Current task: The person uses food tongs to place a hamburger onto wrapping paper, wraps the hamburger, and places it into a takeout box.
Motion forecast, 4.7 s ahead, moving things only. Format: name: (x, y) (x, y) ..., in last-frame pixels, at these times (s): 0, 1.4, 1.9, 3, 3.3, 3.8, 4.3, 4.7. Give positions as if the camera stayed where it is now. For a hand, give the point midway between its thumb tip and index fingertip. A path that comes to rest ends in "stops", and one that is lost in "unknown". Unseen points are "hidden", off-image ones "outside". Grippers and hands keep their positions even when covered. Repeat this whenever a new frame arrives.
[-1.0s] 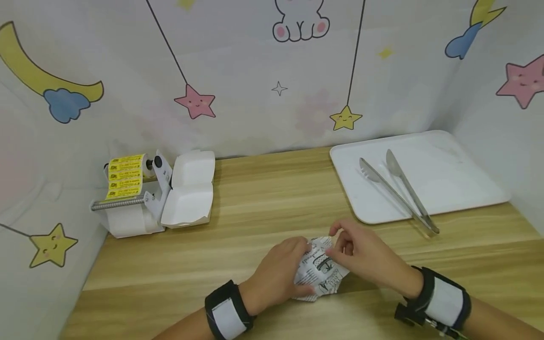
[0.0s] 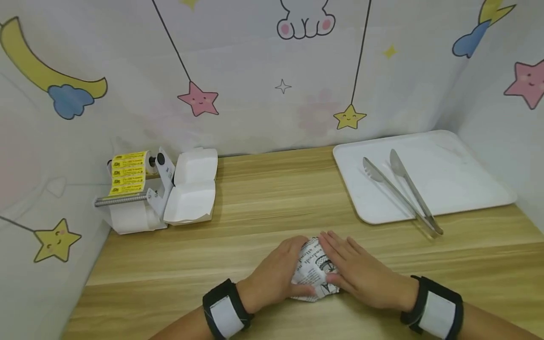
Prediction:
yellow sticker label: (127, 190) (127, 190) (127, 190) (127, 190) (127, 190) (127, 190) (117, 200) (115, 195)
left hand: (307, 264) (277, 248) (111, 209) (115, 208) (116, 212) (101, 216) (103, 204) (100, 194)
right hand: (318, 256) (313, 263) stops

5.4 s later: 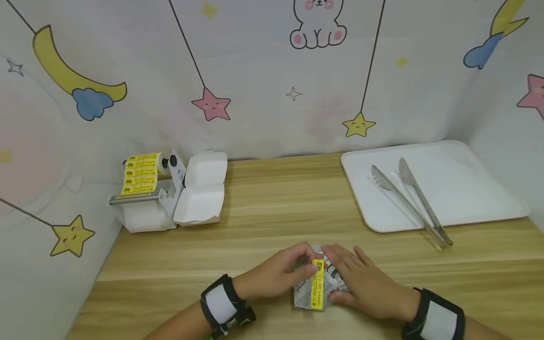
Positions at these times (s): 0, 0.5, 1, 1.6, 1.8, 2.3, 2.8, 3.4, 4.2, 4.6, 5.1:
hamburger wrapped in newsprint paper: (320, 278) (324, 279) (325, 279) (329, 275) (328, 276) (333, 281) (331, 280) (329, 279) (331, 282) (327, 283) (325, 277)
yellow sticker label: (317, 283) (313, 284) (314, 285) (331, 288) (357, 288) (335, 256) (334, 248) (333, 252) (328, 260) stops
left hand: (311, 267) (309, 277) (312, 279) (317, 269) (319, 278) (319, 282) (317, 283) (321, 280) (320, 283) (318, 281) (309, 278)
right hand: (320, 268) (319, 267) (317, 275) (337, 284) (354, 266) (334, 247) (328, 244) (327, 239) (322, 255) (332, 249) (326, 270)

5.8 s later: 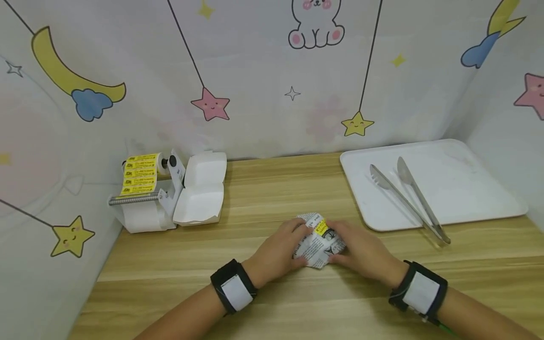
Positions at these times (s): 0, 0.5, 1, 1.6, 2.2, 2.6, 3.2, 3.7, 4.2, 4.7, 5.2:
hamburger wrapped in newsprint paper: (319, 241) (317, 242) (303, 250) (303, 250) (303, 250) (303, 250) (303, 250) (303, 250) (303, 250) (303, 250) (332, 241)
yellow sticker label: (321, 228) (321, 226) (322, 224) (322, 224) (322, 224) (322, 224) (322, 224) (322, 224) (322, 224) (322, 224) (331, 223)
clamshell takeout box: (203, 188) (203, 188) (203, 188) (203, 188) (204, 189) (205, 189) (223, 201) (242, 227) (270, 246) (270, 232) (270, 232)
left hand: (305, 245) (305, 244) (260, 222) (195, 215) (196, 219) (195, 223) (215, 243) (232, 278) (261, 310) (287, 256) (319, 238)
right hand: (322, 239) (322, 238) (329, 235) (253, 207) (216, 217) (222, 217) (245, 234) (266, 262) (299, 285) (321, 223) (328, 228)

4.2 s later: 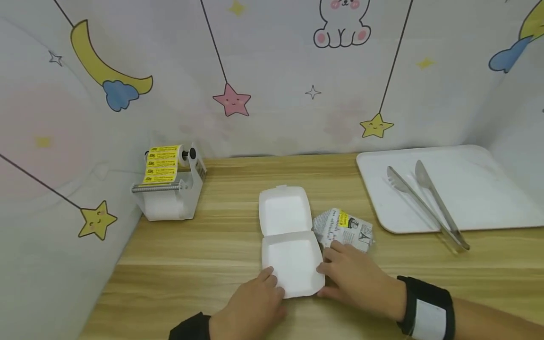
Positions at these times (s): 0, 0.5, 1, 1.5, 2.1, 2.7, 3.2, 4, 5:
hamburger wrapped in newsprint paper: (343, 233) (343, 233) (359, 234) (359, 236) (349, 218) (295, 247) (288, 250) stops
yellow sticker label: (344, 219) (344, 219) (348, 223) (349, 227) (346, 208) (300, 235) (297, 241) (299, 241) (303, 237)
clamshell takeout box: (289, 240) (292, 224) stops
left hand: (275, 304) (304, 252) (334, 237) (333, 238) (327, 220) (285, 242) (277, 244) (279, 246) (256, 198)
right hand: (314, 281) (339, 221) (344, 227) (342, 231) (337, 217) (293, 243) (291, 248) (295, 253) (313, 200)

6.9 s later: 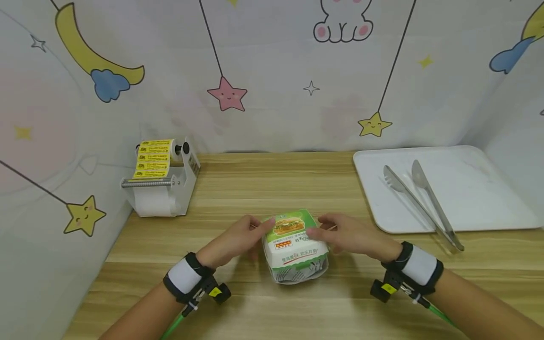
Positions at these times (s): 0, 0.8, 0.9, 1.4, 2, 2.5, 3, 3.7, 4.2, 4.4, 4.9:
left hand: (266, 224) (268, 225) (269, 225) (268, 243) (268, 248) (270, 245) (269, 246) (272, 246) (282, 248) stops
right hand: (307, 224) (304, 232) (304, 232) (316, 240) (306, 251) (307, 253) (309, 248) (304, 252) (295, 255) (292, 254) (294, 249)

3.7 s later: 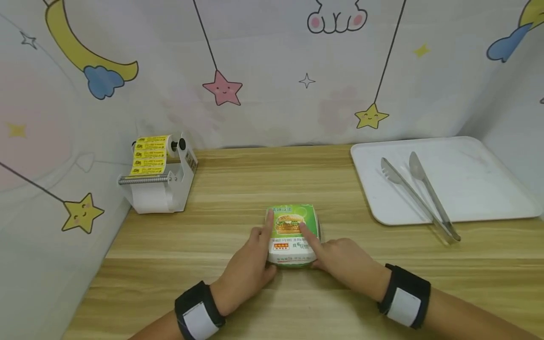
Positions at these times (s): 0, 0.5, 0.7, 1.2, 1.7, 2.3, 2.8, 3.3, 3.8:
left hand: (269, 240) (279, 242) (278, 242) (279, 241) stops
right hand: (301, 246) (292, 249) (289, 248) (290, 243) stops

